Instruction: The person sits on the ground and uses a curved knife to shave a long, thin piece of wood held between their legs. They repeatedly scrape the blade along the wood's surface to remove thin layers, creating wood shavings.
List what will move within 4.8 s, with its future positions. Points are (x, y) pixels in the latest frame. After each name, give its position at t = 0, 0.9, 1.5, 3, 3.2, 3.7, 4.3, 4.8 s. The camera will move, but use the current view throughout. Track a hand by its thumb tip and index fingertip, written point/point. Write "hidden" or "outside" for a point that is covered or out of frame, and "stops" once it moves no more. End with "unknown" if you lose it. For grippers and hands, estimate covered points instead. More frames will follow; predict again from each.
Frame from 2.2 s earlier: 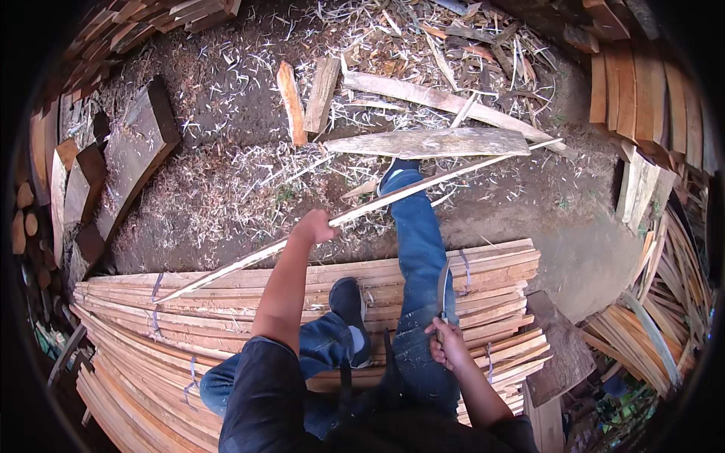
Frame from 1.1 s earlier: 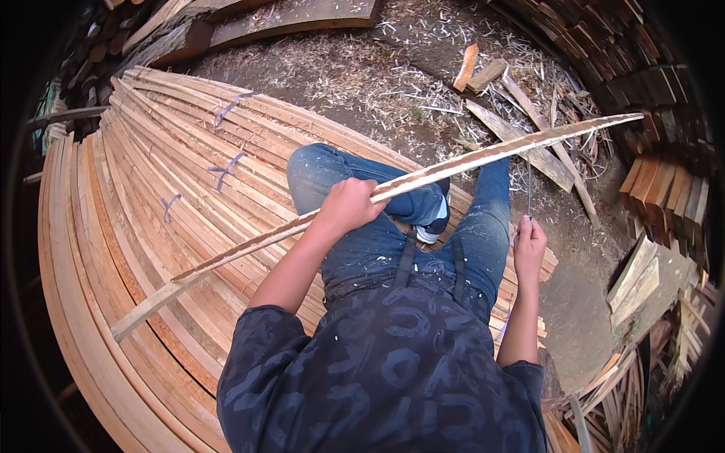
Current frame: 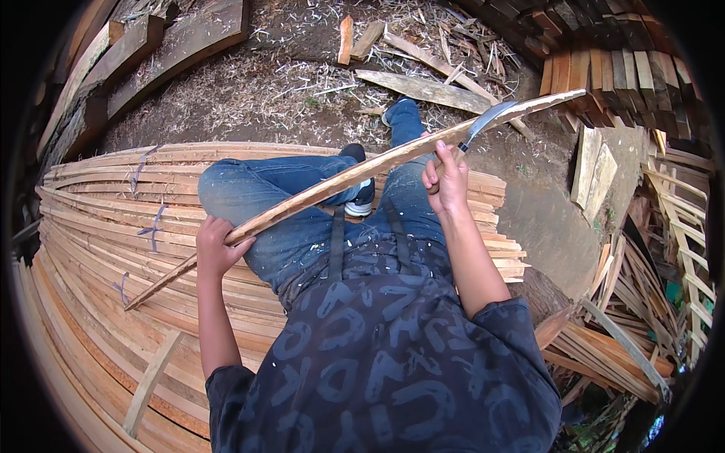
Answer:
long thin wooden stick with bark: (334, 186) (414, 187) (463, 160) (423, 137) (416, 138) stops
curved knife with wooden handle: (470, 134) (455, 170) (501, 135) (517, 106) (445, 131) (441, 110) (498, 89) (490, 94)
left hand: (249, 241)/(232, 234) (389, 217)/(375, 217) (459, 184)/(442, 188) (371, 199)/(358, 175) (372, 199)/(356, 175) (367, 194)/(354, 173) (370, 195)/(358, 172) (373, 193)/(358, 172)
right hand: (440, 142)/(442, 154) (461, 195)/(465, 213) (507, 160)/(521, 182) (518, 126)/(527, 153) (460, 145)/(482, 162) (455, 132)/(482, 152) (493, 112)/(512, 138) (496, 114)/(517, 140)

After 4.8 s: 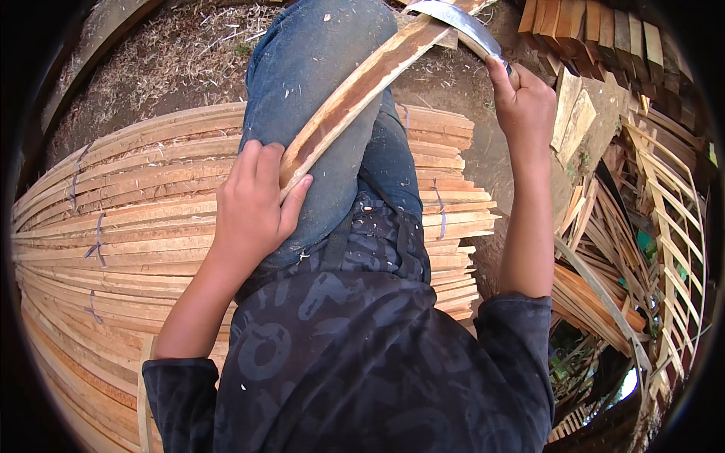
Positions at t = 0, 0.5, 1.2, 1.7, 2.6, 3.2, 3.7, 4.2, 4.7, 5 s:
long thin wooden stick with bark: (355, 92) (360, 92) (370, 82) (372, 88) (358, 97) (352, 101) (353, 101) (354, 89) (360, 81) (376, 71)
curved knife with wooden handle: (472, 29) (420, 50) (460, 27) (400, 78) (429, 77) (427, 67) (499, 55) (480, 24) (409, 49) (517, 7)
left hand: (305, 179)/(282, 152) (306, 178)/(284, 152) (311, 176)/(287, 152) (307, 179)/(288, 151) (315, 172)/(291, 147) (311, 168)/(289, 145) (316, 169)/(291, 145) (315, 166)/(290, 142) stops
right hand: (481, 59)/(505, 92) (444, 82)/(476, 107) (477, 47)/(501, 83) (459, 61)/(493, 89) (432, 109)/(463, 126) (446, 95)/(480, 116) (493, 88)/(505, 108) (482, 51)/(509, 73) (440, 72)/(480, 92) (517, 39)/(530, 67)

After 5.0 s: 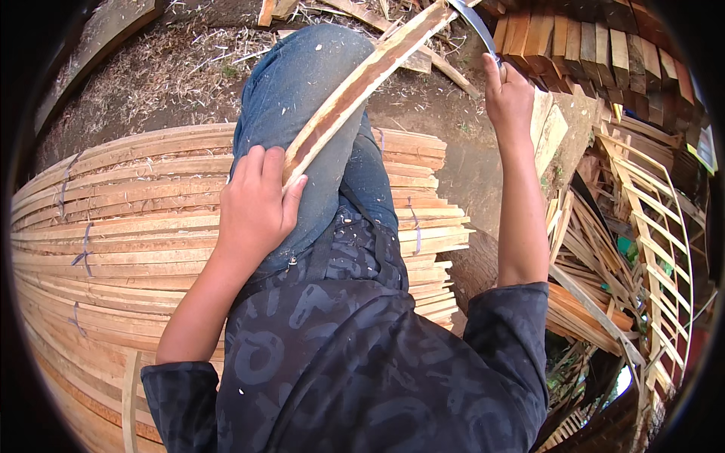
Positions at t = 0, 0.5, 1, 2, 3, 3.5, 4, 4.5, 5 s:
long thin wooden stick with bark: (352, 95) (356, 81) (359, 86) (357, 72) (364, 52) (328, 84) (304, 140) (304, 161) (302, 165)
curved knife with wooden handle: (480, 29) (437, 48) (469, 41) (433, 41) (462, 43) (472, 85) (357, 133) (394, 109) (429, 89)
left hand: (295, 179)/(279, 157) (295, 179)/(279, 157) (297, 183)/(278, 162) (289, 182)/(272, 165) (284, 183)/(265, 166) (262, 231)/(231, 204) (267, 254)/(231, 239) stops
right hand: (479, 60)/(492, 84) (444, 67)/(471, 83) (467, 68)/(484, 91) (439, 67)/(464, 79) (458, 68)/(462, 82) (451, 113)/(440, 106) (410, 148)/(402, 131) (412, 157)/(401, 137) (443, 134)/(435, 110)

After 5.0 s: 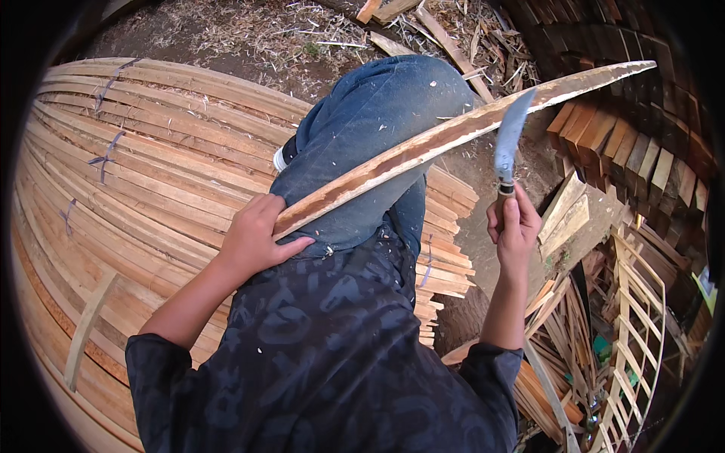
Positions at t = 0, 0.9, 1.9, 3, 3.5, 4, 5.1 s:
long thin wooden stick with bark: (372, 173) (366, 177) (361, 177) (357, 176) (354, 179) (352, 179) (347, 178)
curved knife with wooden handle: (505, 159) (538, 159) (482, 162) (466, 151) (516, 147) (534, 150) (508, 151)
right hand: (502, 200)/(501, 177) (474, 214)/(466, 191) (481, 204)/(478, 182) (487, 197)/(482, 171) (479, 195)/(475, 170) (471, 204)/(468, 178) (462, 204)/(462, 179)

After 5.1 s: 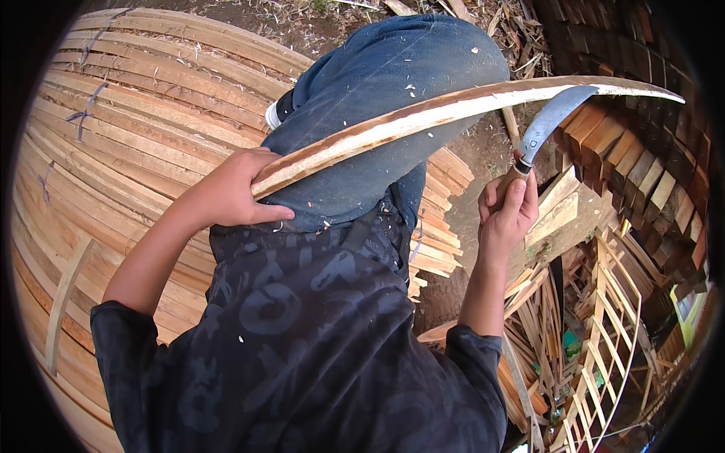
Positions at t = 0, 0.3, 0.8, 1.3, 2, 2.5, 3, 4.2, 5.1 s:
curved knife with wooden handle: (535, 138) (487, 138) (517, 138) (485, 133) (471, 138) (465, 135) (511, 145) (531, 138) (398, 157)
left hand: (288, 217)/(285, 172) (287, 216)/(284, 175) (286, 215)/(285, 174) (287, 215)/(280, 179) (289, 215)/(282, 178) (287, 215)/(283, 177) (287, 215)/(282, 178) (288, 213)/(280, 177) (283, 213)/(269, 168)
right hand: (478, 186)/(480, 159) (455, 190)/(457, 164) (489, 181)/(483, 158) (459, 204)/(456, 175) (487, 186)/(485, 158) (481, 182)/(475, 156) (506, 186)/(501, 163) (477, 181)/(477, 155) (422, 201)/(425, 177)

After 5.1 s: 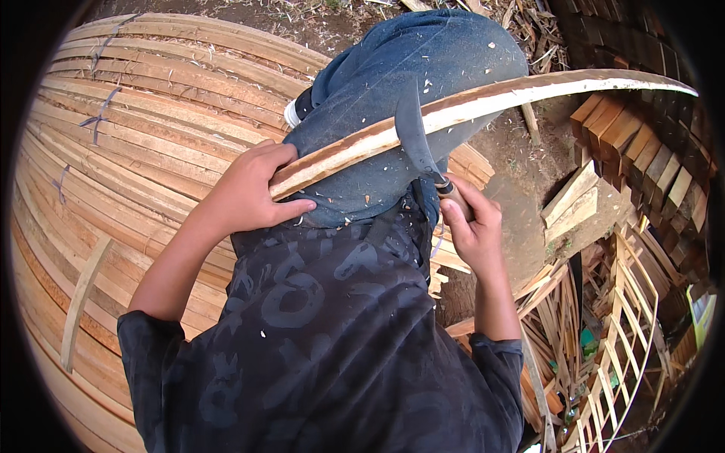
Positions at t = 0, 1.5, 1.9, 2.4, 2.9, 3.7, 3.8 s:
curved knife with wooden handle: (420, 154) (552, 135) (461, 139) (470, 137) (472, 143) (530, 137) (534, 137)
left hand: (307, 210)/(292, 166) (294, 193)/(294, 171) stops
right hand: (444, 198)/(447, 174) (502, 181)/(506, 152) (487, 190)/(491, 162) (486, 192)/(484, 164) (480, 189)/(485, 160) (514, 184)/(509, 156) (528, 186)/(522, 157)

